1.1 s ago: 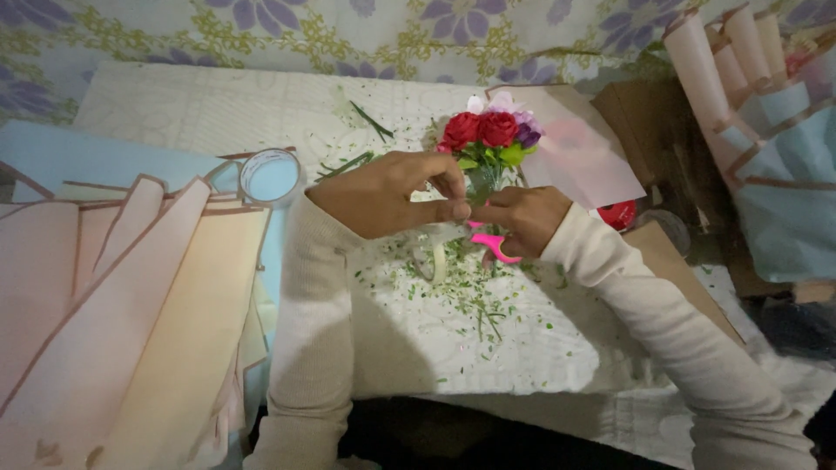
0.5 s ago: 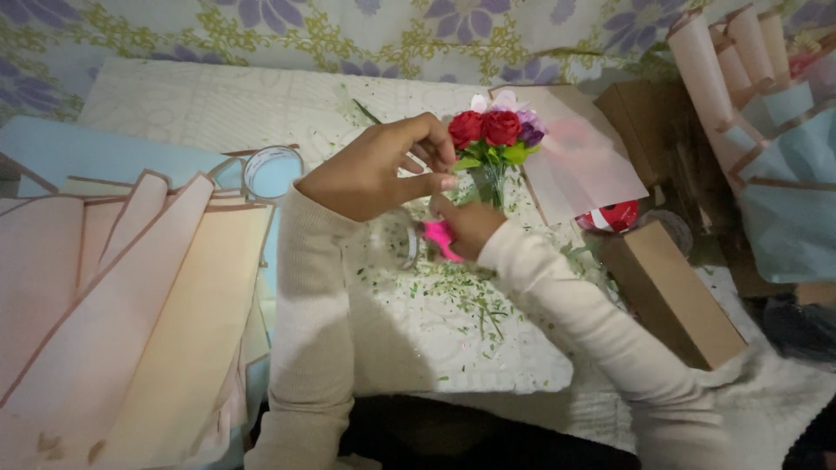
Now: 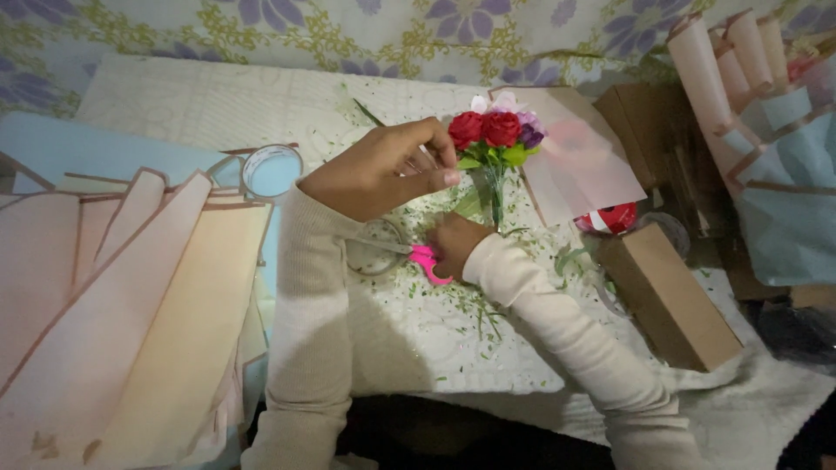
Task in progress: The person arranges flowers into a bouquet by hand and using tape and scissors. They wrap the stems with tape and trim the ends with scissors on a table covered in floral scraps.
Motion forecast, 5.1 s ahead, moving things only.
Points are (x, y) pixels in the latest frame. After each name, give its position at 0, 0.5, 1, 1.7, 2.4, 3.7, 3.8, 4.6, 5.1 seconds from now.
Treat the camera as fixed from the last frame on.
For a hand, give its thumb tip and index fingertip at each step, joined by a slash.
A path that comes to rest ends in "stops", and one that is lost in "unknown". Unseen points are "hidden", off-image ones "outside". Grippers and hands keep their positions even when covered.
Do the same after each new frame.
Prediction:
pink-handled scissors: (415, 255) (410, 278) stops
red, pink and purple flower bouquet: (494, 148) (494, 148) (494, 148) (494, 148) (494, 148) (402, 122) (388, 132) (406, 160) (435, 155)
left hand: (456, 174)/(454, 165) (462, 181)/(459, 172) (481, 192)/(471, 193) (499, 195)/(492, 179) (454, 191)/(453, 195) (448, 165)/(444, 168) (448, 172)/(438, 167) (468, 192)/(447, 176) (478, 202)/(473, 197)
right hand: (438, 271)/(440, 255) (485, 195)/(478, 167) (474, 188)/(475, 182) (496, 179)/(495, 183) (530, 169)/(524, 148) (533, 190)/(536, 166) (525, 195)/(535, 174) (489, 202)/(521, 172) (513, 184)/(533, 170)

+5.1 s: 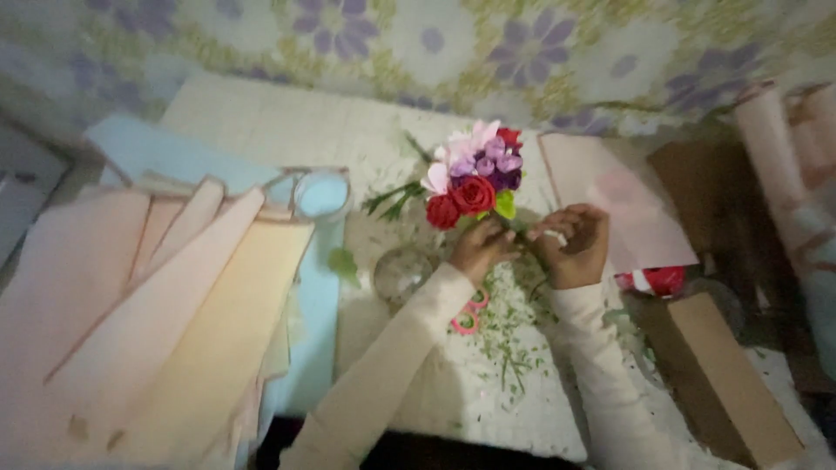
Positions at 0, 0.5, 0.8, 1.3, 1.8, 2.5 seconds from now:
red, pink and purple flower bouquet: (477, 183) (483, 186) (488, 188) (486, 188) (496, 191) (512, 187)
left hand: (515, 232)/(510, 226) (520, 232)/(517, 223) (524, 235)/(522, 216) (521, 235)/(520, 209) (525, 242)/(522, 222) (521, 241)/(523, 235)
right hand: (551, 218)/(573, 207) (534, 226)/(575, 208) (531, 226)/(575, 208) (532, 225)/(575, 205) (554, 217)/(575, 211) (551, 226)/(577, 218)

